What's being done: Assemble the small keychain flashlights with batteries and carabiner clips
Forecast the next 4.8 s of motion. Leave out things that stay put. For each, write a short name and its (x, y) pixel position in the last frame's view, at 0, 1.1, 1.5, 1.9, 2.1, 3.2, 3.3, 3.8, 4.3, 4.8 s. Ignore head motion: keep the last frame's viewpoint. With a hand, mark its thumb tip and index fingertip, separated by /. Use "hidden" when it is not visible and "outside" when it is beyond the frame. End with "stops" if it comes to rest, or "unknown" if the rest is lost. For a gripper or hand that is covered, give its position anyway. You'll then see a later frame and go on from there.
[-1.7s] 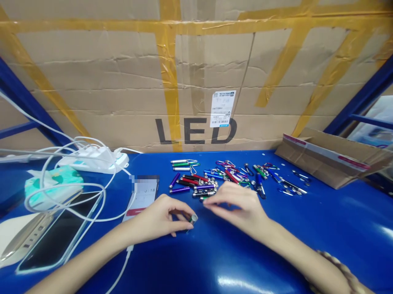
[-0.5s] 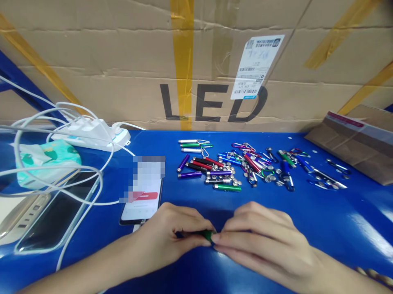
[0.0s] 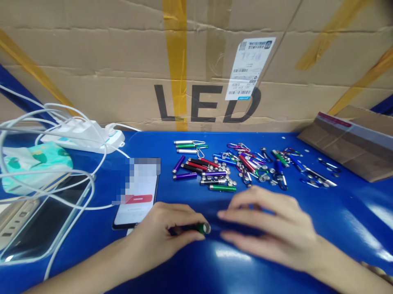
green flashlight body: (198, 228) (198, 220) (198, 218) (197, 217) (196, 216) (200, 221) (200, 222) (198, 223) (197, 222) (199, 225)
silver button battery: (207, 229) (204, 221) (203, 218) (204, 218) (202, 216) hidden hidden hidden hidden hidden
silver button battery: hidden hidden hidden hidden hidden (211, 215) (209, 221) (206, 224) (206, 224) (204, 217)
left hand: (203, 234)/(212, 231) (200, 220)/(210, 218) (197, 217)/(208, 216) (198, 220)/(207, 219) (199, 221)/(205, 220) (203, 227)/(210, 223) (203, 229)/(210, 224) (203, 229)/(214, 223) (201, 225)/(212, 220) (201, 226)/(214, 228)
right hand: (227, 228)/(221, 215) (224, 227)/(218, 211) (221, 231)/(215, 225) (236, 195)/(226, 183) (243, 184)/(235, 175) (220, 222)/(214, 217) (218, 230)/(210, 225) (215, 233)/(209, 227) (215, 237)/(209, 231) (213, 240)/(205, 236)

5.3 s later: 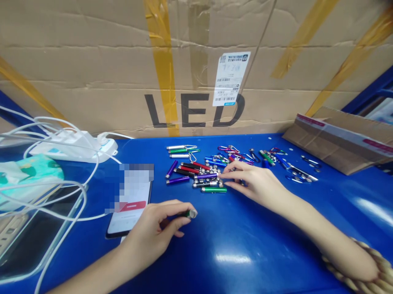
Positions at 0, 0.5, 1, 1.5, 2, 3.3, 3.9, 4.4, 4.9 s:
green flashlight body: (187, 214) (187, 217) (191, 222) (190, 224) (190, 229) (187, 210) stops
silver button battery: (193, 213) (193, 216) (197, 221) hidden hidden hidden hidden hidden hidden
silver button battery: hidden (218, 178) (203, 203) (192, 222) (193, 228) hidden hidden hidden hidden
red flashlight body: (234, 165) (234, 165) (234, 165) (234, 165) (234, 165) (234, 165) (234, 165) (234, 165) (246, 168)
left hand: (189, 216)/(200, 217) (192, 223)/(196, 219) (196, 229)/(200, 223) (197, 231)/(203, 225) (197, 233)/(205, 231) (194, 213)/(193, 204) stops
right hand: (227, 181)/(219, 179) (224, 180)/(218, 181) (211, 207)/(202, 202) (209, 234)/(190, 228) (203, 235)/(188, 229) (257, 182)/(252, 175) (249, 179)/(248, 178) (247, 174)/(243, 173) (248, 162)/(242, 159)

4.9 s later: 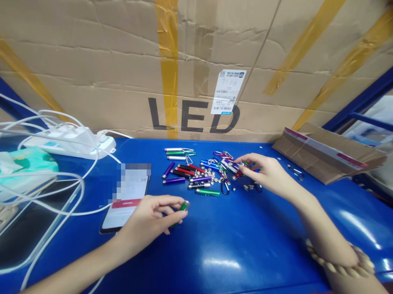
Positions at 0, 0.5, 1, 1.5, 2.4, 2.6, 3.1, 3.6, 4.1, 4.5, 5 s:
green flashlight body: (182, 208) (183, 209) (183, 209) (183, 209) (182, 208) (183, 208) (183, 207) (189, 218) (184, 215) (183, 214) (186, 219)
silver flashlight end cap: hidden hidden hidden hidden (241, 187) (241, 189) (222, 179) (202, 206) (197, 210) (205, 209) (197, 217)
red flashlight body: (238, 171) (230, 175) (234, 179) stops
left hand: (190, 211)/(188, 205) (190, 212)/(188, 206) (189, 213)/(188, 207) (190, 212)/(188, 207) (189, 211)/(187, 205) (190, 211)/(188, 204) (188, 208)/(190, 205) (192, 220)/(197, 220) (191, 215)/(199, 212) (189, 218)/(198, 220) (189, 221)/(202, 214)
right hand: (240, 167)/(235, 164) (234, 169)/(230, 169) (233, 165)/(233, 164) (233, 165)/(230, 168) (247, 189)/(241, 187) (244, 191)/(240, 191) (224, 184)/(219, 181) (203, 209)/(191, 199) (203, 214)/(190, 211) (207, 212)/(200, 206) (204, 218)/(194, 220)

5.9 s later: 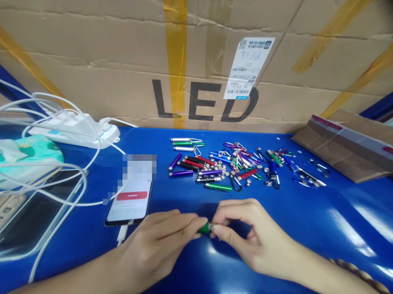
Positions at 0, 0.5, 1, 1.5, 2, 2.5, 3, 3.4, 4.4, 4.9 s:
green flashlight body: (203, 229) (204, 229) (200, 221) (202, 234) (190, 225) (202, 229) (205, 229) (178, 195) (183, 195) (173, 200)
green carabiner clip: hidden hidden hidden hidden hidden hidden hidden hidden (237, 161) (216, 175)
silver flashlight end cap: (211, 229) (210, 228) (210, 221) (209, 233) (204, 224) (208, 226) (207, 227) (186, 191) (192, 190) (178, 190)
left hand: (189, 234)/(204, 227) (191, 235)/(207, 230) (197, 226)/(218, 217) (200, 234)/(222, 220) (200, 225)/(213, 226) (191, 224)/(215, 214) (183, 228)/(213, 218) (184, 199)/(194, 188) (191, 199)/(194, 191) (188, 195)/(184, 193)
right hand: (211, 225)/(214, 243) (206, 229)/(214, 255) (210, 209)/(216, 249) (207, 225)/(209, 250) (210, 226)/(204, 224) (215, 223)/(209, 238) (206, 228)/(216, 250) (242, 165)/(240, 168) (240, 162)/(239, 163) (223, 175)/(218, 173)

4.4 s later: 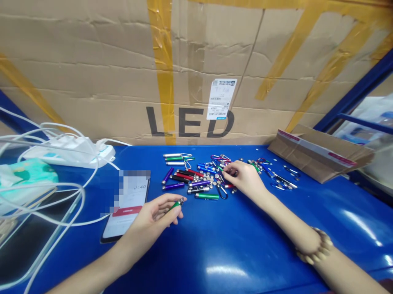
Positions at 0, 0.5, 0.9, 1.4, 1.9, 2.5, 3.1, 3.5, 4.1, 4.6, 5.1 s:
green flashlight body: (176, 205) (166, 209) (170, 220) (172, 225) (168, 214) (164, 219) (160, 242) (158, 238) (163, 234) (157, 237) (163, 254)
green carabiner clip: (222, 171) (203, 184) (191, 217) (195, 219) (197, 197) (184, 216) (187, 229) (193, 219) (197, 205) (189, 229) (193, 235)
silver flashlight end cap: (183, 199) (171, 200) (176, 214) (173, 220) (170, 209) (165, 220) (163, 245) (161, 242) (164, 236) (158, 240) (165, 260)
left hand: (182, 207)/(185, 201) (179, 204)/(176, 202) (188, 213)/(180, 230) (193, 216)/(190, 241) (185, 206)/(183, 223) (185, 214)/(189, 217) (186, 229)/(195, 232) (186, 224)/(188, 226) (190, 222)/(192, 216) (186, 220)/(188, 223) (183, 232)/(193, 232)
right hand: (225, 172)/(225, 173) (208, 183)/(205, 183) (194, 209)/(190, 207) (188, 228)/(175, 222) (195, 191)/(189, 198) (193, 216)/(173, 220) (190, 231)/(190, 253) (188, 224)/(177, 223) (192, 211)/(179, 201) (187, 230)/(198, 252) (187, 229)/(190, 251)

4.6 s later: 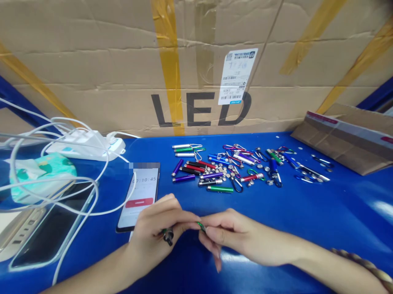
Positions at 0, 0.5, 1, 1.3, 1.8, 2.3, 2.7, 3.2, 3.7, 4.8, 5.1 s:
green flashlight body: (167, 234) (175, 252) (176, 230) (179, 215) (171, 203) (166, 209) (163, 180) (199, 156) hidden (180, 144) (180, 144)
green carabiner clip: (201, 227) (206, 232) (206, 208) (199, 200) (171, 179) (173, 194) (162, 174) (206, 156) hidden (195, 144) (195, 144)
silver flashlight end cap: (169, 238) (177, 257) (178, 236) (183, 210) (178, 196) (172, 199) hidden hidden hidden hidden hidden
purple flashlight body: (212, 176) (212, 176) (212, 176) (212, 176) (212, 176) (212, 176) (212, 176) (212, 176) (212, 176) (218, 166) (211, 212)
left hand: (198, 218)/(201, 220) (195, 228)/(207, 229) (203, 220)/(203, 209) (195, 219)/(192, 198) (184, 198)/(178, 214) (186, 216)/(163, 217) (171, 177)/(171, 191) (202, 158)/(198, 171) unknown
right hand: (200, 228)/(212, 252) (200, 226)/(204, 248) (208, 206)/(198, 212) (208, 196)/(189, 195) (186, 180)/(163, 181) (188, 191)/(165, 188) (205, 159)/(198, 152) (202, 167)/(192, 159) (237, 124)/(235, 121) (249, 162)/(241, 163) (225, 179)/(219, 173)

